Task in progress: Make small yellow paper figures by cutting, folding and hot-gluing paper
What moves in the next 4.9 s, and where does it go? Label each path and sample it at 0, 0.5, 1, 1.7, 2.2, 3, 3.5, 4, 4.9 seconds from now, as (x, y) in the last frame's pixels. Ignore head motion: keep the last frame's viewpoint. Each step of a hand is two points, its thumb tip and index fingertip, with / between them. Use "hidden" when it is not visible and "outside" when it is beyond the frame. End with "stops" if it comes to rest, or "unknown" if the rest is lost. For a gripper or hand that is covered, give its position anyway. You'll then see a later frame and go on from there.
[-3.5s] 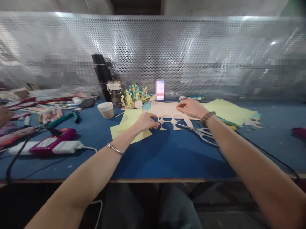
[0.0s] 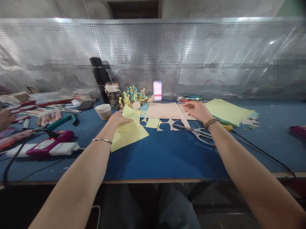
large yellow paper sheet: (130, 118) (135, 101) (158, 102) (157, 106) (164, 119) (163, 128) stops
left hand: (132, 121)/(124, 119) (138, 104)/(135, 101) (157, 115)/(157, 113) (156, 114)/(152, 110) (156, 125)/(156, 127) (159, 140)/(155, 143) (159, 140)/(154, 144) (158, 142)/(152, 144) (158, 141)/(170, 141)
right hand: (184, 108)/(183, 107) (174, 110)/(173, 110) (165, 118)/(169, 119) (167, 120)/(168, 121) (174, 129)/(174, 129) (174, 137)/(178, 141) (176, 140)/(178, 141) stops

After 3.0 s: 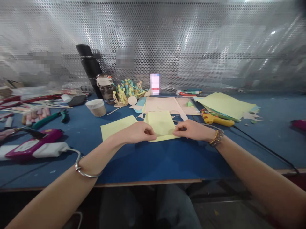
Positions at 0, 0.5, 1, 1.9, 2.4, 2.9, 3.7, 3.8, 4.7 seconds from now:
left hand: (156, 138)/(152, 141) (156, 139)/(151, 142) (155, 140)/(149, 142) (156, 140)/(168, 139) unknown
right hand: (173, 135)/(177, 138) (175, 137)/(177, 138) (175, 139)/(177, 139) (175, 139)/(176, 137) (175, 137)/(170, 140) (173, 144)/(169, 144) (172, 138)/(174, 141) (172, 138)/(175, 140) (180, 138)/(169, 142)

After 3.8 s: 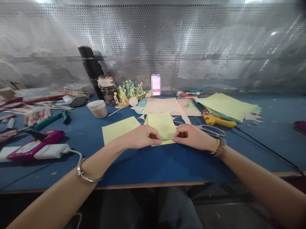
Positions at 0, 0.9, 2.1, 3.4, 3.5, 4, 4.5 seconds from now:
large yellow paper sheet: (162, 127) (162, 127) (164, 130) (165, 100) (166, 101) (163, 99) (166, 107)
left hand: (161, 143)/(159, 145) (156, 142)/(170, 144) (153, 122)/(150, 121) (156, 105)/(153, 106) (161, 111)/(159, 113) (161, 114)/(159, 112) (165, 121)/(164, 117)
right hand: (174, 139)/(177, 142) (181, 139)/(171, 144) (177, 125)/(174, 118) unknown

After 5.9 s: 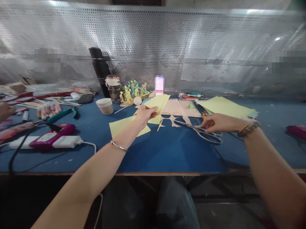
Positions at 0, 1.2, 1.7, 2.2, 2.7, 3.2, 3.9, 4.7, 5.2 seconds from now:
large yellow paper sheet: (157, 104) (154, 105) (150, 99) (157, 104) (155, 101) (137, 96) (132, 94) (128, 96) (134, 96)
silver scissors: (200, 130) hidden (179, 103) (183, 102) (183, 102) (176, 107) (165, 118) stops
left hand: (159, 108)/(153, 108) (158, 108)/(155, 109) (164, 111)/(163, 109) (166, 113)/(164, 111) (167, 116)/(165, 121) (153, 102)/(152, 104) (147, 99)/(147, 99) (148, 98)/(146, 97) (151, 100)/(148, 98)

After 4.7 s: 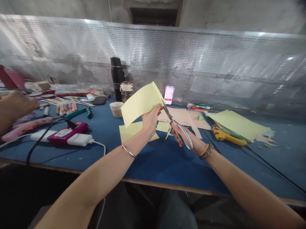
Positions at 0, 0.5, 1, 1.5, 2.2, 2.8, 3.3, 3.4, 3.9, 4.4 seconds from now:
large yellow paper sheet: (143, 102) (148, 102) (147, 103) (146, 103) (146, 103) (147, 102) (152, 104) (153, 104) stops
left hand: (161, 105)/(159, 104) (165, 107)/(161, 105) (165, 107)/(162, 105) (165, 107)/(163, 106) (166, 107)/(162, 106) (165, 107)/(163, 108) (169, 111)/(168, 112) stops

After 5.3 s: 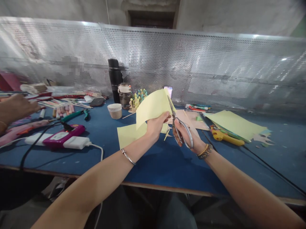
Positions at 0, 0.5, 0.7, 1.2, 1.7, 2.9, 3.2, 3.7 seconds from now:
large yellow paper sheet: (153, 106) (157, 106) (157, 107) (156, 107) (166, 113) (161, 118) stops
left hand: (170, 113)/(168, 114) (172, 115)/(170, 114) (171, 115)/(170, 114) (172, 114)/(170, 115) (164, 101)/(161, 110) (159, 107)/(158, 110) stops
right hand: (175, 120)/(175, 133) (176, 119)/(176, 133) (176, 120)/(177, 133) (175, 121)/(175, 132) (178, 119)/(181, 131) (175, 126)/(180, 139) stops

